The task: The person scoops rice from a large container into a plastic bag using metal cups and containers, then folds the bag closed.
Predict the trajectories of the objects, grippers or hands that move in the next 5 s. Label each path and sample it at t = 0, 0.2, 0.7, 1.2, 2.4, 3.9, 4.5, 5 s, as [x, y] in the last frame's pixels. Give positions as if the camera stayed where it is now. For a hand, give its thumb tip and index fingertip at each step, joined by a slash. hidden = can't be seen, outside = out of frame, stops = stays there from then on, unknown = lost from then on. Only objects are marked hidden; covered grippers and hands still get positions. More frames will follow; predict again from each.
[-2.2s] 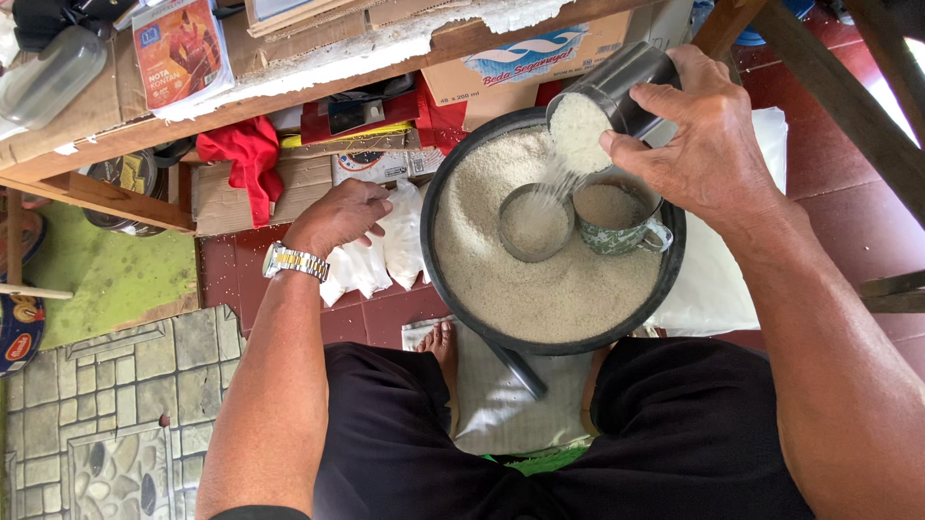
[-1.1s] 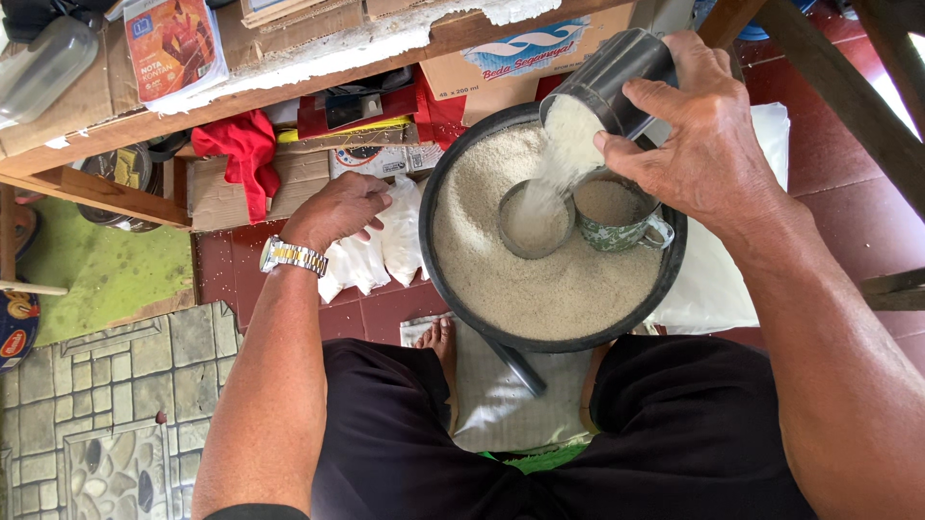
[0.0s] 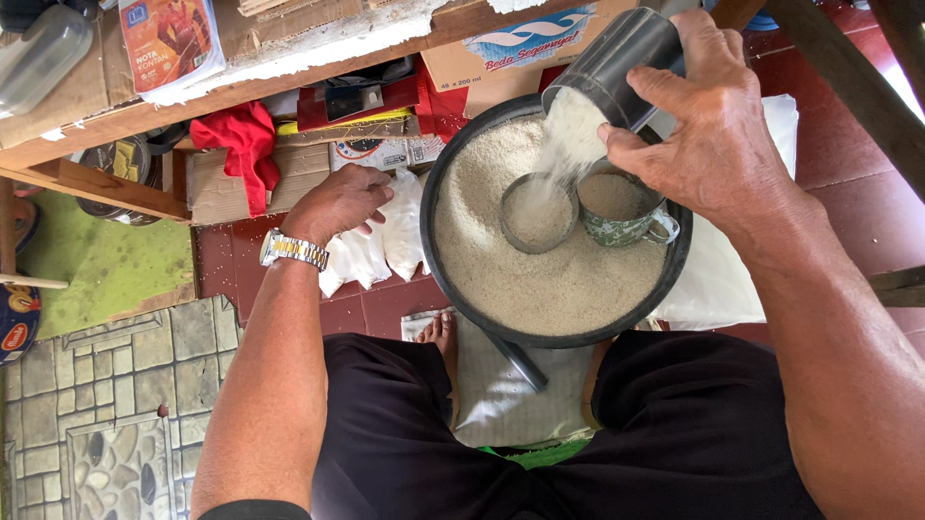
small metal cup: [613, 78] [611, 79] [629, 69] [617, 69] [596, 72] [605, 70] [590, 82] [607, 88]
left hand: [389, 191]/[394, 186] [390, 191]/[394, 184] [390, 191]/[395, 187] [388, 191]/[394, 185] [387, 187]/[383, 203] stops
right hand: [607, 133]/[626, 87] [606, 135]/[623, 87] [627, 121]/[645, 78] [613, 132]/[631, 88] [600, 133]/[618, 92] [595, 123]/[622, 78] [594, 136]/[609, 99] [611, 159]/[633, 124]

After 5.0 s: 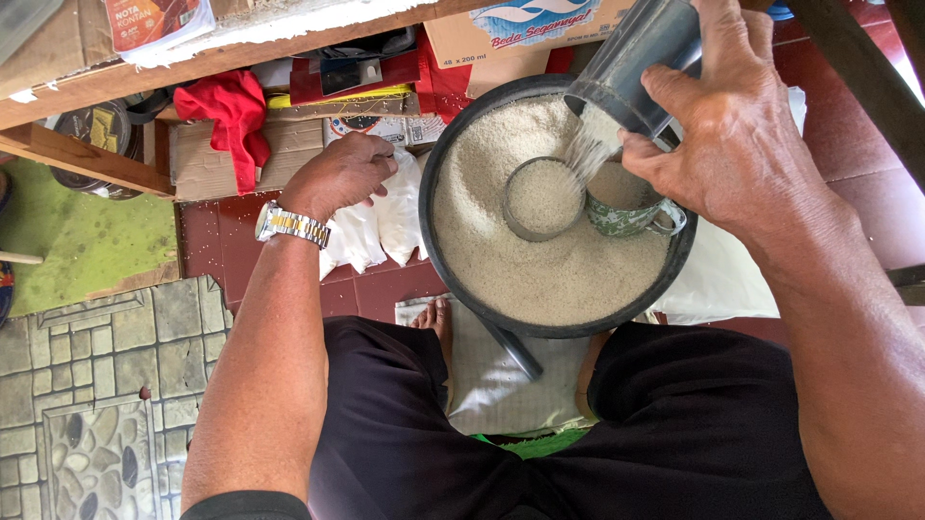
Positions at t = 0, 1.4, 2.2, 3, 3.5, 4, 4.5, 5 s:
small metal cup: [633, 65] [611, 57] [615, 65] [607, 67] [603, 73] [606, 73] [544, 116] [472, 119]
left hand: [391, 164]/[385, 182] [385, 163]/[381, 178] [389, 163]/[387, 177] [384, 164]/[383, 177] [390, 159]/[384, 174] [412, 150]/[400, 166] [507, 110]/[524, 79] [443, 133]/[456, 147]
right hand: [631, 142]/[658, 105] [597, 135]/[630, 98] [617, 144]/[638, 107] [613, 138]/[633, 96] [606, 149]/[628, 92] [611, 154]/[632, 100] [557, 148]/[561, 117] [599, 286]/[560, 294]

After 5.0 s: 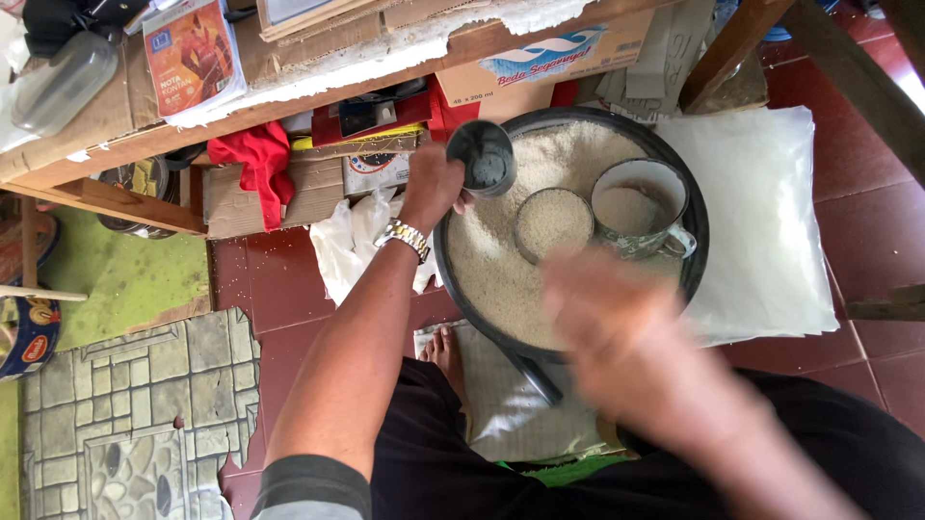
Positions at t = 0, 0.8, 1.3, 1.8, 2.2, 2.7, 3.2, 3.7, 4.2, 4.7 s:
small metal cup: [481, 157] [501, 289] [607, 298] [635, 286] stops
gray pipe: [535, 376] [535, 376] [520, 367] [508, 360] [526, 258] [572, 231] [498, 284] [512, 354] [542, 380] [542, 380]
left hand: [454, 172]/[467, 184] [479, 279]/[483, 280] [587, 303]/[587, 297] [608, 247]/[591, 276] [446, 190]/[444, 183] [456, 204]/[455, 193] [437, 198]/[437, 187] [437, 197]/[435, 225] [418, 195]/[411, 175] [395, 202]/[397, 194]
right hand: [605, 318]/[568, 327] [512, 387]/[519, 366] [519, 412]/[512, 379] [515, 389]/[520, 357] [534, 305]/[552, 283] [568, 285]/[590, 268] [544, 347]/[548, 316] [541, 403]/[530, 371] outside/[921, 267] [809, 307]/[822, 308]

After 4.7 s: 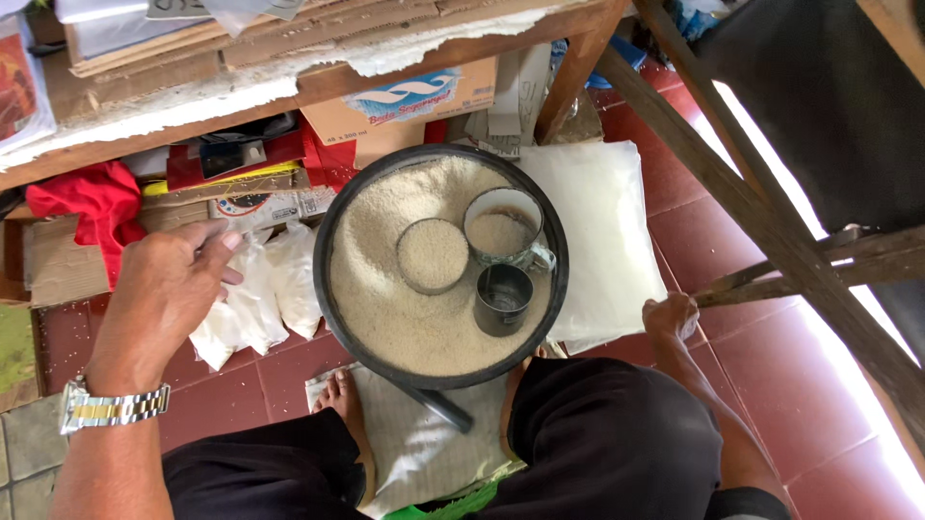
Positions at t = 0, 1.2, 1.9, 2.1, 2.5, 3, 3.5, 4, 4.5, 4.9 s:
clear plastic bag: hidden [571, 281] [533, 172] [422, 188] [371, 192] [350, 220] [371, 227] [386, 233] [418, 225] [403, 191]
left hand: [236, 240]/[242, 231] [388, 295]/[421, 213] [362, 187]/[374, 211] [313, 187]/[319, 220] [313, 204]/[326, 235] [258, 292]/[269, 312] [338, 346]/[343, 340] [362, 306]/[295, 290] [328, 268]/[327, 250] [333, 261]/[334, 235]
right hand: [656, 303]/[665, 303] [737, 370]/[660, 366] [657, 142]/[681, 99] [395, 337]/[429, 296] [347, 363]/[357, 331] [441, 326]/[435, 305] [467, 291]/[452, 264] [475, 275]/[454, 240] [492, 253]/[472, 221] [488, 231]/[486, 223]

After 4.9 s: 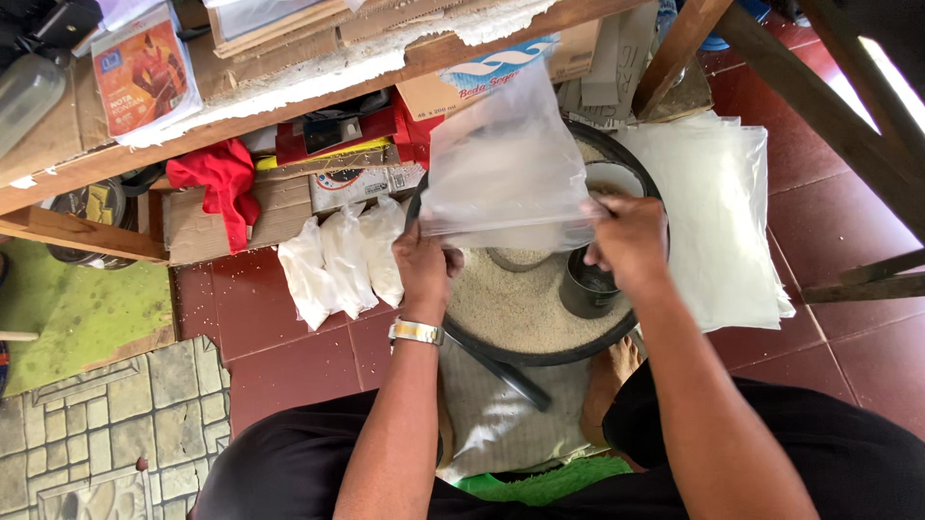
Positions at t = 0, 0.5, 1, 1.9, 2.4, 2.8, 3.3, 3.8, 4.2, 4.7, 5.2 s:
large metal measuring can: [517, 251] [517, 251] [517, 251] [517, 251] [517, 251] [517, 251] [495, 253] [557, 257] [653, 319] [614, 280] [586, 227]
clear plastic bag: [503, 166] [515, 148] [518, 141] [515, 139] [497, 186] [502, 183] [504, 175] [539, 173] [551, 237] [518, 235] [502, 207]
left hand: [433, 235]/[433, 210] [452, 189]/[460, 187] [470, 181]/[502, 183] [437, 216]/[456, 210] [428, 247]/[452, 242] [438, 247]/[454, 260] [453, 246]/[460, 249] [503, 214]/[499, 219] [672, 364]/[587, 266] [622, 293]/[547, 253] [587, 235]/[543, 205]
right hand: [591, 208]/[588, 200] [596, 163]/[593, 158] [564, 202]/[560, 206] [554, 208]/[534, 222] [546, 273]/[531, 267] [510, 297]/[531, 258] [472, 291]/[531, 242] [522, 316]/[599, 230] [667, 352]/[652, 242] [617, 288]/[584, 215] [573, 238]/[565, 180]

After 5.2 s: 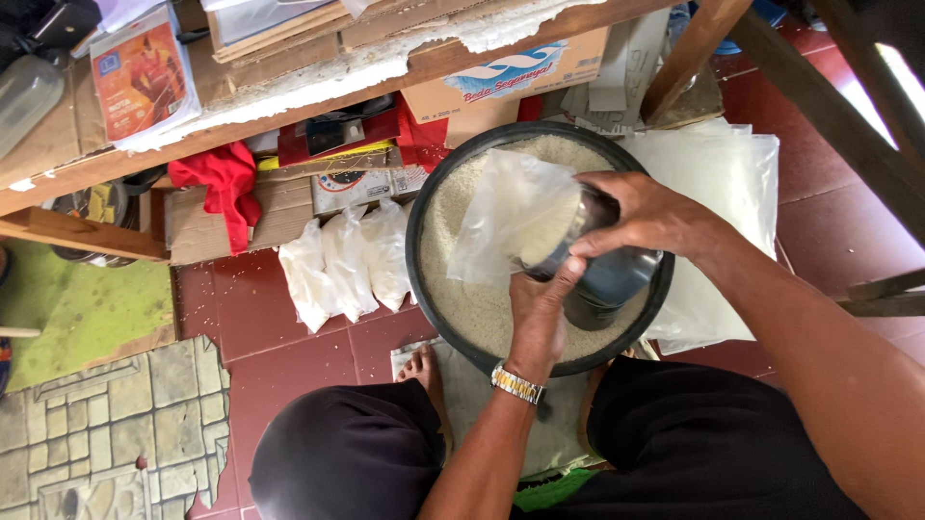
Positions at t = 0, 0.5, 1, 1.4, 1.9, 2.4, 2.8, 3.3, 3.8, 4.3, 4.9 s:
large metal measuring can: [593, 246] [581, 220] [587, 232] [599, 233] [603, 244] [603, 230] [609, 224] [597, 229] [596, 213] [603, 198] [635, 189]
clear plastic bag: [506, 217] [503, 214] [505, 215] [507, 216] [509, 218] [510, 216] [508, 219] [508, 218] [520, 203] [526, 198] [531, 202]
left hand: [593, 249]/[548, 216] [574, 218]/[543, 197] [594, 233]/[543, 204] [573, 230]/[531, 209] [536, 234]/[538, 214] [561, 261]/[571, 248] [572, 263]/[581, 257] [523, 250]/[485, 265] [497, 193]/[498, 227] [491, 194]/[495, 217] [490, 202]/[498, 225]
right hand: [579, 250]/[572, 189] [548, 220]/[555, 154] [543, 209]/[576, 165] [548, 214]/[580, 171] [562, 214]/[616, 193] [586, 193]/[649, 185] [571, 201]/[634, 180] [547, 201]/[618, 182] [560, 194]/[618, 184] [574, 180]/[638, 157] [579, 166]/[660, 136]

